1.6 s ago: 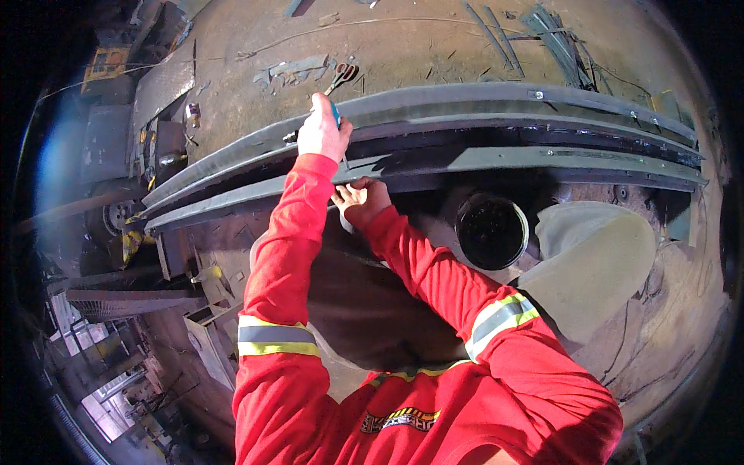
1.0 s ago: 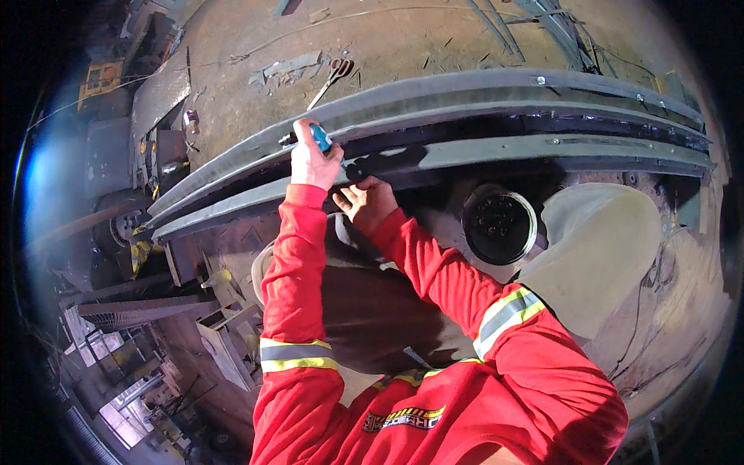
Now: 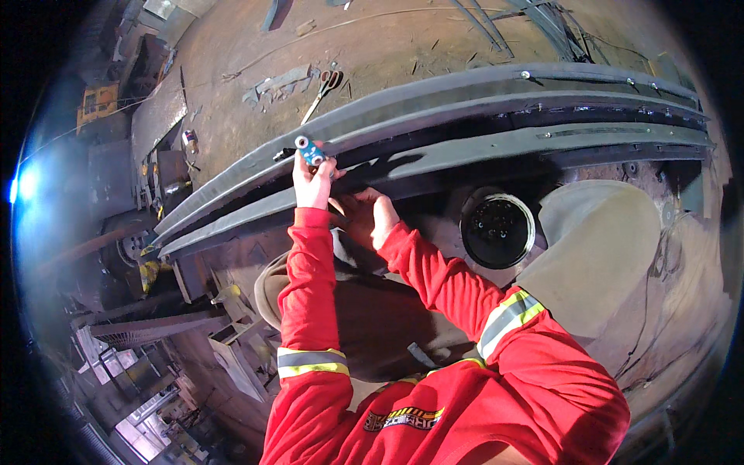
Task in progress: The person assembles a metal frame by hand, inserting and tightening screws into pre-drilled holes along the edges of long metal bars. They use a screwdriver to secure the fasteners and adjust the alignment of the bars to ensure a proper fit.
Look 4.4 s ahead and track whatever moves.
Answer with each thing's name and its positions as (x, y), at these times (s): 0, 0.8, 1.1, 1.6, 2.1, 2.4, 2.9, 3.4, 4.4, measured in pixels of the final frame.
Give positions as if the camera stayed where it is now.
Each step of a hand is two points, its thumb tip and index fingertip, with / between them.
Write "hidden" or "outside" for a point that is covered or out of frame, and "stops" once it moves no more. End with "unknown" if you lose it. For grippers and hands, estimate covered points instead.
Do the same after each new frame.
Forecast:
blue-handled screwdriver: (310, 152) (244, 141) (248, 145) (285, 179) (281, 186) stops
left hand: (330, 156)/(322, 144) (240, 125)/(265, 136) (256, 148)/(250, 148) (269, 182)/(266, 171) (269, 142)/(265, 138) (278, 127)/(277, 122) (277, 123)/(276, 121) (169, 216)/(174, 205) (385, 266)/(371, 268)
right hand: (361, 194)/(346, 186) (358, 196)/(353, 196) (354, 205)/(342, 207) (484, 223)/(490, 214) (480, 209)/(486, 208) (482, 217)/(487, 217) (483, 220)/(488, 220) (497, 218)/(502, 217) (519, 207)/(517, 211)

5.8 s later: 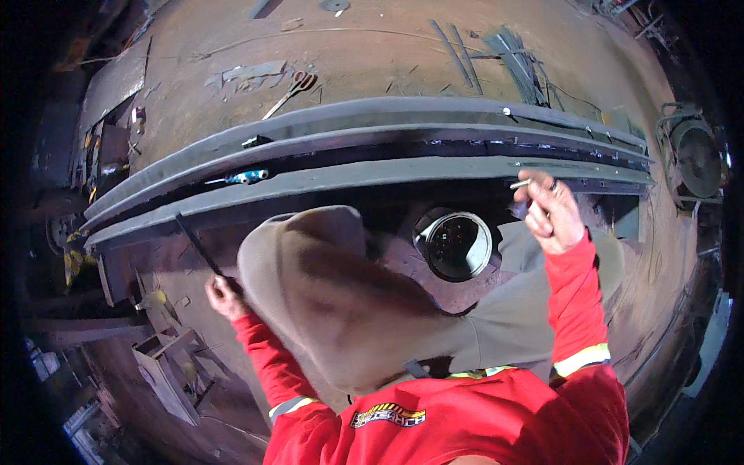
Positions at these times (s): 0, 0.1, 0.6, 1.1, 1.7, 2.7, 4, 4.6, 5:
thin dark metal strip: (200, 248) (174, 208) (368, 164) (407, 161) (412, 152) (406, 155) hidden (353, 165) (355, 166)
small silver screw: (520, 184) (538, 165) (486, 153) (481, 156) (464, 154) (469, 160) hidden hidden hidden
left hand: (217, 277)/(217, 275) (184, 254)/(184, 248) (362, 177)/(363, 158) (383, 175)/(384, 158) (383, 161)/(385, 151) (396, 161)/(398, 153) (374, 179)/(384, 168) (412, 180)/(395, 145) (302, 158)/(307, 145)
right hand: (534, 186)/(521, 174) (553, 164)/(537, 155) (494, 153)/(492, 146) (489, 161)/(489, 153) (471, 151)/(468, 145) (475, 160)/(471, 154) (474, 182)/(471, 163) (417, 169)/(421, 133) (391, 183)/(394, 158)

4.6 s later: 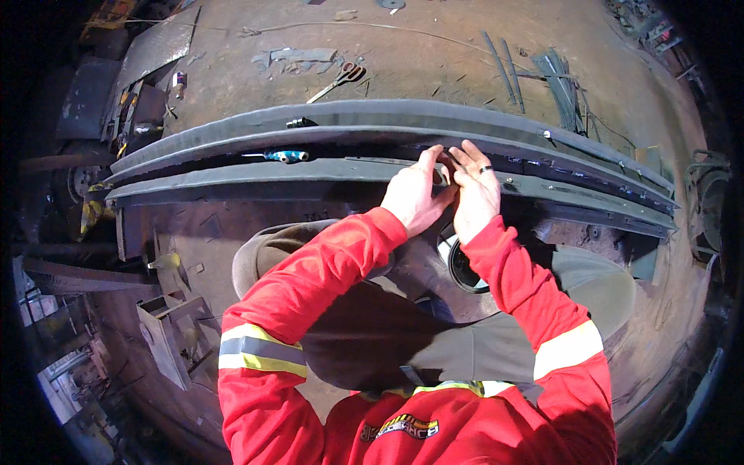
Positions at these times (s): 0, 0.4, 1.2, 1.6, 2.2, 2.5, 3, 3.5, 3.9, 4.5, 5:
thin dark metal strip: (395, 162) (396, 163) (406, 168) (414, 172) (418, 171) (419, 169) (410, 174) (402, 175) (398, 169) (401, 168) hidden
left hand: (451, 187)/(439, 150) (346, 147)/(352, 135) (348, 157)/(347, 154) (353, 164)/(349, 158) (353, 167)/(349, 160) (354, 164)/(347, 160) (348, 173)/(345, 162) (338, 185)/(342, 158) (338, 181)/(341, 158) (338, 185)/(342, 169) (330, 176)/(337, 165)
right hand: (457, 177)/(465, 142) (428, 186)/(435, 162) (428, 191)/(433, 177) (426, 191)/(429, 178) (427, 191)/(429, 179) (426, 192)/(428, 178) (421, 191)/(423, 177) (418, 191)/(420, 174) (409, 191)/(413, 174) (421, 184)/(419, 166) (448, 177)/(455, 121)

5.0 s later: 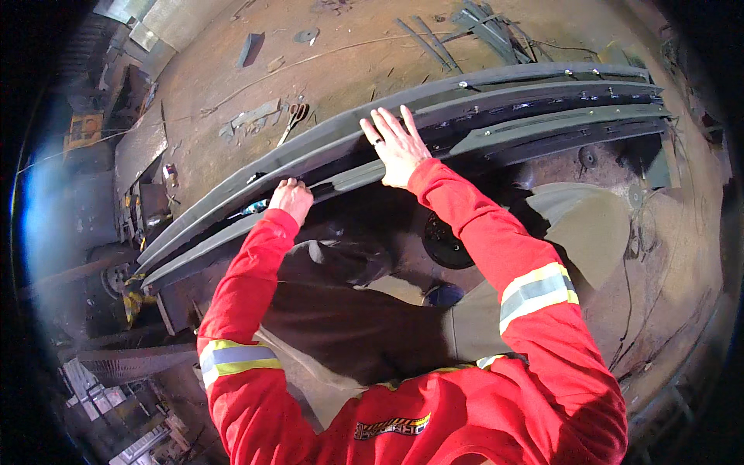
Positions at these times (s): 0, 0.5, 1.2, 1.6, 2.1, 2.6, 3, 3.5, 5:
thin dark metal strip: hidden hidden hidden hidden hidden hidden hidden (344, 281) (351, 185)
long gray metal frame: (360, 144) (366, 146) (354, 148) (354, 150) (352, 150) (363, 154) (342, 155) (345, 129) (358, 137)
left hand: (297, 210)/(299, 199) (297, 211)/(295, 196) (297, 209)/(291, 153) (294, 209)/(293, 155) (293, 201)/(299, 148) (256, 186)/(256, 184) (188, 176)/(196, 196) (364, 306)/(358, 306) (297, 214)/(296, 207)
right hand: (388, 171)/(366, 121) (386, 171)/(365, 119) (390, 170)/(366, 119) (390, 172)/(366, 121) (387, 165)/(365, 118) (376, 169)/(354, 122) (379, 160)/(355, 124) (400, 140)/(374, 116) (407, 176)/(408, 159)

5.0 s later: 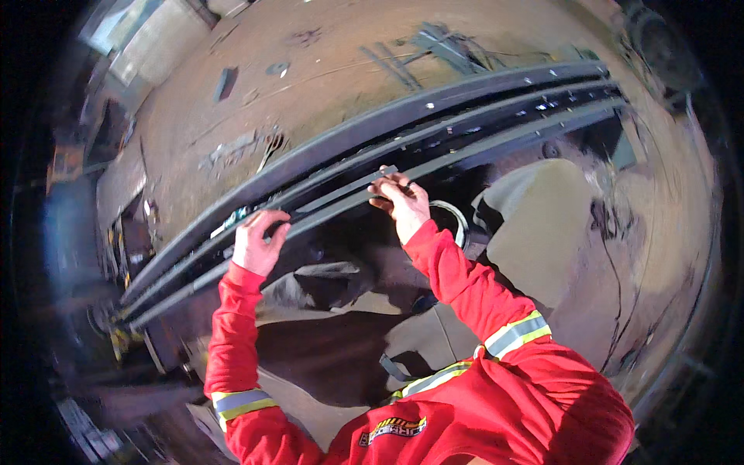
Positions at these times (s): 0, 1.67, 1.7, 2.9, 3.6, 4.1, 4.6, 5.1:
thin dark metal strip: (334, 195) (360, 182) (359, 182) (315, 196) (315, 195) (313, 194) (322, 188) (338, 181)
left hand: (285, 226)/(284, 218) (332, 202)/(331, 198) (332, 201)/(331, 197) (282, 216)/(277, 215) (280, 214)/(275, 215) (277, 209)/(261, 195) (290, 210)/(278, 193) (327, 185)/(310, 178)
right hand: (384, 183)/(384, 170) (380, 186)/(390, 162) (379, 186)/(389, 163) (354, 175)/(361, 175) (350, 179)/(357, 177) (351, 177)/(358, 175) (351, 178)/(361, 183) (346, 180)/(353, 183)

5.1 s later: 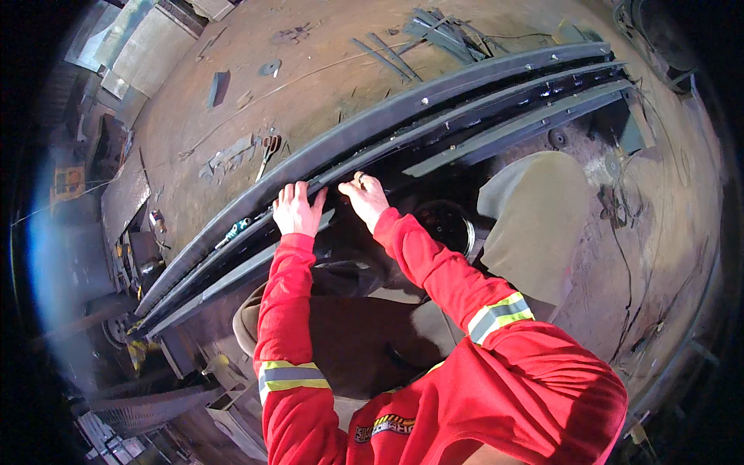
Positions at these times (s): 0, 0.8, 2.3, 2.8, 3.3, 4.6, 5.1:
left hand: (323, 191)/(305, 185) (324, 187)/(307, 183) (297, 208)/(292, 188) (328, 185)/(319, 176) stops
right hand: (341, 185)/(349, 187) (371, 178)/(391, 150) (377, 184)/(393, 151) (449, 214)/(447, 213) (439, 248)/(441, 243) (449, 247)/(448, 243) (438, 252)/(437, 248)

